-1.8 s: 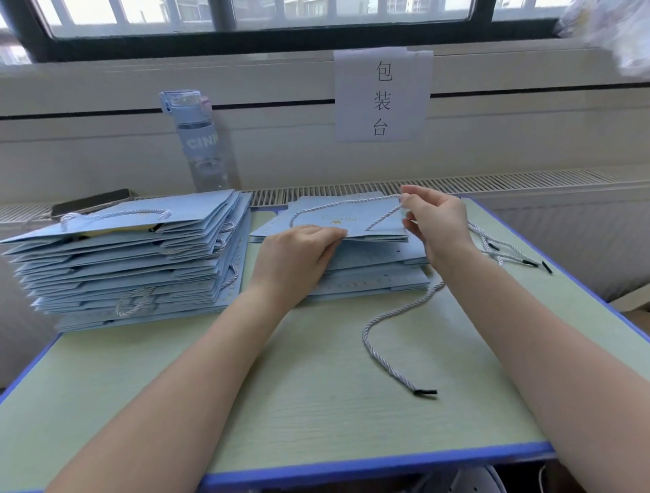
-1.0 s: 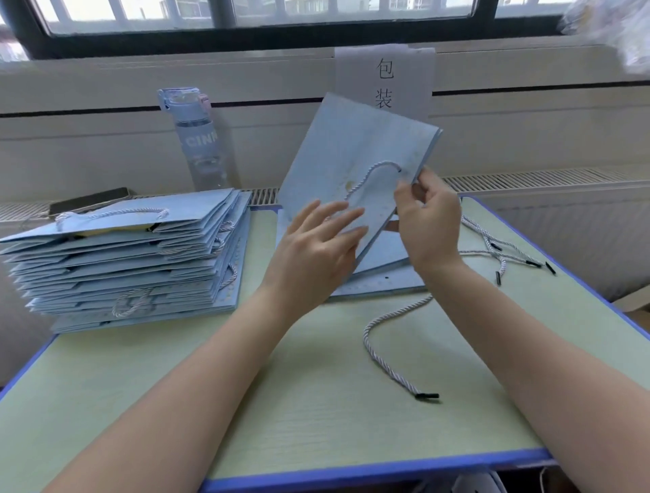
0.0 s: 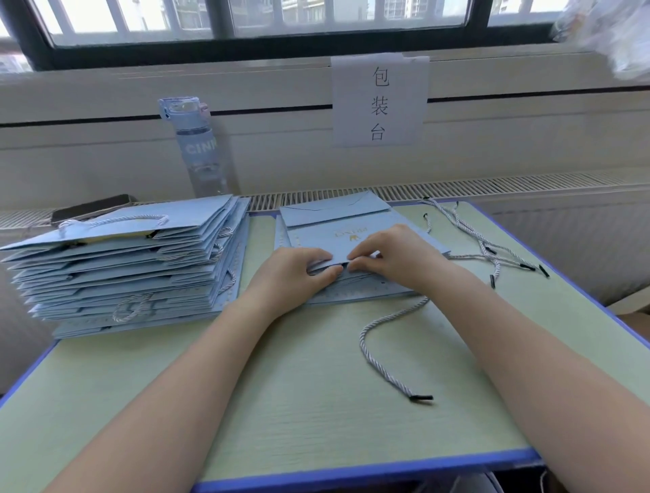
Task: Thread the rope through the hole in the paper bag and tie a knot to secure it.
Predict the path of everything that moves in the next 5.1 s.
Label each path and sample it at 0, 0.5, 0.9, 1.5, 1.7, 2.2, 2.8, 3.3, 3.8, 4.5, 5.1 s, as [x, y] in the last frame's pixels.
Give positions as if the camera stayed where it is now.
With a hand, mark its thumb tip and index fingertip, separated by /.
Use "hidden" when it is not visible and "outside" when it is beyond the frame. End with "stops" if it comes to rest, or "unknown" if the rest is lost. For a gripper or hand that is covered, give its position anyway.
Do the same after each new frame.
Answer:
light blue paper bag: [350, 228] [353, 230] [352, 230] [347, 229] [347, 229] [347, 229] [338, 231] [342, 227] [337, 224] [350, 206] [348, 209]
silver twisted rope with black tips: [483, 258] [450, 244] [455, 248] [350, 218] [386, 202] [364, 249] [416, 233] [415, 234] [415, 235] [325, 237] [326, 239]
left hand: [337, 265]/[332, 255] [322, 257]/[326, 249] [331, 260]/[327, 251] [344, 250]/[350, 258] [325, 231]/[333, 250] [330, 236]/[329, 238] [330, 274]/[312, 248] [341, 270]/[331, 262] [339, 253]/[332, 263] [315, 216]/[305, 230] [314, 220]/[307, 235]
right hand: [345, 262]/[346, 259] [460, 246]/[445, 237] [468, 248]/[461, 253] [362, 208]/[345, 209] [423, 189]/[403, 184] [361, 218]/[354, 210] [355, 238]/[346, 237] [350, 250]/[341, 256] [372, 246]/[343, 254] [338, 236]/[337, 225] [334, 238]/[335, 230]

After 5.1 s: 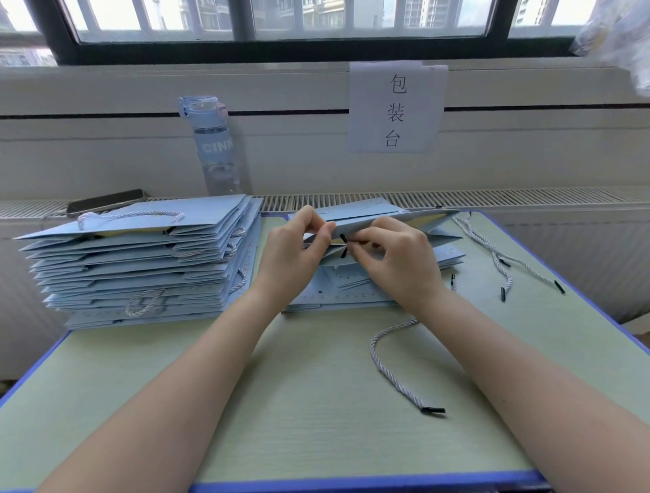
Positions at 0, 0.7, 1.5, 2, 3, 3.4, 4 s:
light blue paper bag: [368, 215] [363, 216] [359, 230] [361, 230] [356, 225] [346, 225] [346, 225]
silver twisted rope with black tips: [344, 244] [354, 252] [351, 257] [371, 235] [397, 221] [352, 232] [340, 225]
left hand: [329, 224]/[321, 239] [337, 235]/[331, 248] [329, 247]/[328, 251] [315, 236]/[317, 244] [292, 231]/[297, 234] [352, 246]/[348, 233] [301, 215]/[316, 209]
right hand: [349, 243]/[349, 235] [360, 253]/[366, 254] [370, 248]/[362, 250] [389, 227]/[387, 226] [468, 208]/[460, 206] [361, 228]/[361, 225] [381, 238]/[373, 236]

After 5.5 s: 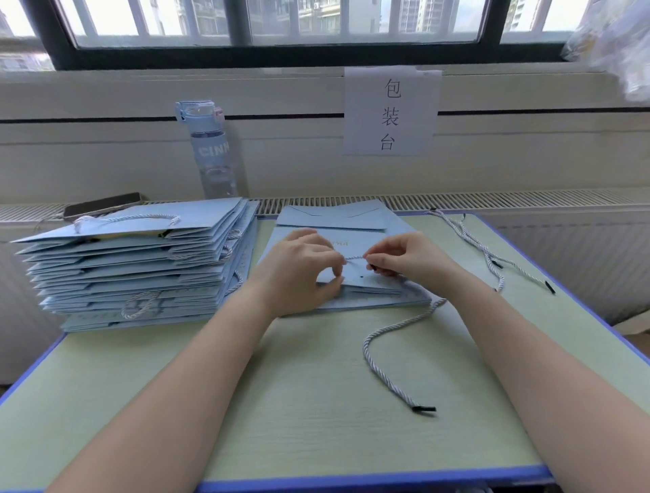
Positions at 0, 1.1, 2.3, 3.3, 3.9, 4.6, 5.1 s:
light blue paper bag: [340, 234] [329, 238] [326, 239] [330, 239] [332, 228] [324, 224] [322, 223]
silver twisted rope with black tips: [353, 259] [342, 258] [344, 258] [356, 270] [342, 243] [291, 222] [287, 218]
left hand: [343, 278]/[336, 276] [348, 287]/[344, 269] [353, 287]/[344, 272] [352, 266]/[344, 270] [333, 238]/[325, 242] [346, 244]/[342, 250] [338, 248]/[340, 242]
right hand: [369, 257]/[364, 258] [349, 263]/[347, 262] [358, 265]/[355, 264] [365, 267]/[356, 267] [355, 247]/[352, 246] [355, 235]/[353, 240] [352, 233]/[349, 241]

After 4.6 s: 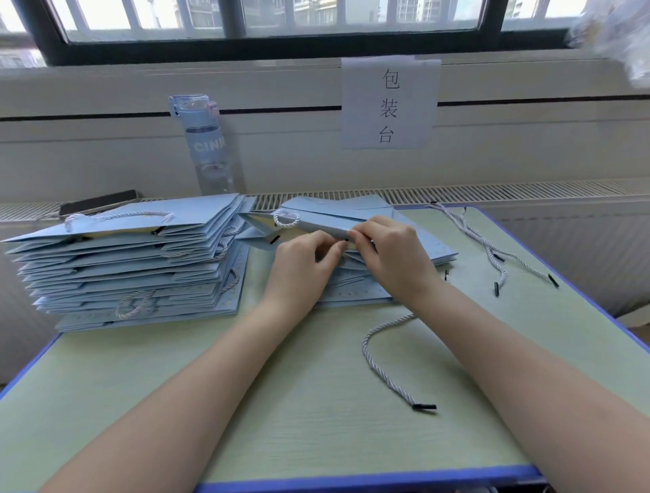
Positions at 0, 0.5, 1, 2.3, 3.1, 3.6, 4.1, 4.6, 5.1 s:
light blue paper bag: [320, 219] [317, 217] [312, 215] [331, 223] [332, 228] [332, 236] [346, 245] [348, 245] [350, 218]
silver twisted rope with black tips: [287, 218] [283, 213] [286, 206] [337, 233] [362, 213] [370, 243] [371, 262] [377, 266] [366, 219]
left hand: [343, 239]/[340, 246] [335, 243]/[338, 237] [337, 240]/[338, 252] [320, 227]/[318, 226] [335, 259]/[347, 245] [348, 274]/[363, 262] [363, 300]/[381, 287] [365, 303]/[387, 291] [325, 227]/[324, 217]
right hand: [353, 230]/[351, 235] [350, 228]/[347, 236] [354, 223]/[355, 235] [358, 240]/[354, 247] [376, 207]/[373, 206] [377, 223]/[369, 222] [377, 259]/[366, 256] [379, 260]/[386, 261] [414, 180]/[392, 190]

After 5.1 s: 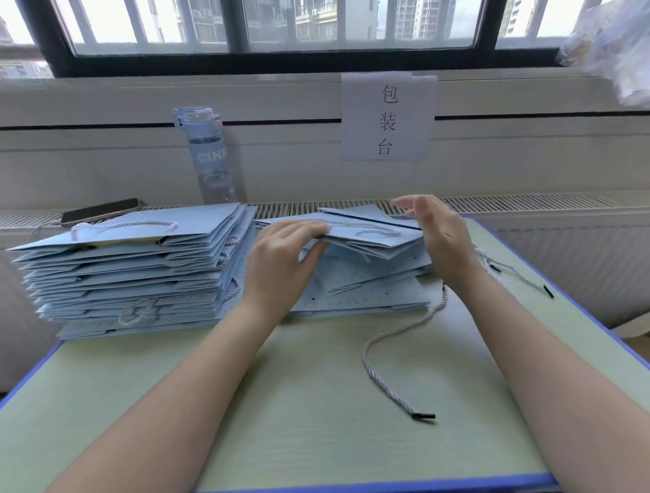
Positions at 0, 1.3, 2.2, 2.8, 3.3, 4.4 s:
light blue paper bag: [350, 230] [337, 193] [329, 224] [175, 173] [137, 224] [137, 224]
light blue paper bag: [376, 266] [376, 266] [376, 266] [376, 266] [376, 266] [358, 239]
silver twisted rope with black tips: [366, 230] [373, 187] hidden hidden hidden hidden
silver twisted rope with black tips: hidden hidden [335, 221] [185, 174] [130, 225] [130, 225]
left hand: [325, 238]/[325, 228] [340, 249]/[347, 218] [293, 244]/[315, 229] [106, 182]/[128, 173] [213, 229]/[207, 203] [350, 272]/[343, 276]
right hand: [413, 193]/[391, 202] [337, 234]/[340, 197] [365, 231]/[354, 223] [187, 189]/[169, 178] [227, 231]/[219, 201] [394, 250]/[391, 259]

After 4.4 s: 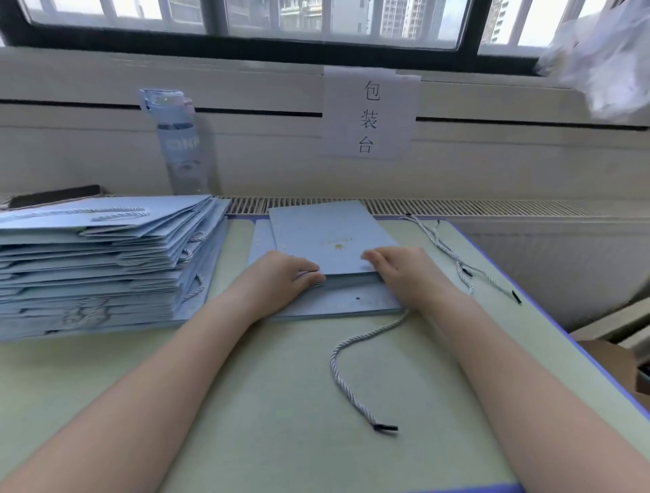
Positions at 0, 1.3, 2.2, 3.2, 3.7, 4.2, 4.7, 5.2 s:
light blue paper bag: [330, 239] [323, 233] [330, 228] [337, 240] [340, 250] [337, 248] [336, 246] [343, 241]
silver twisted rope with black tips: [337, 350] [360, 342] [361, 343] [368, 335] stops
left hand: [322, 272]/[315, 276] [306, 267]/[307, 261] [339, 253]/[335, 252] [328, 284]/[311, 265] [329, 309]/[322, 285] [329, 307]/[325, 284] [337, 285]/[335, 290] [335, 265]/[335, 265]
right hand: [368, 251]/[365, 260] [380, 252]/[373, 249] [337, 258]/[331, 243] [356, 265]/[347, 262] [351, 267]/[344, 265] [343, 279]/[336, 280] [343, 274]/[334, 276] [355, 259]/[340, 268]

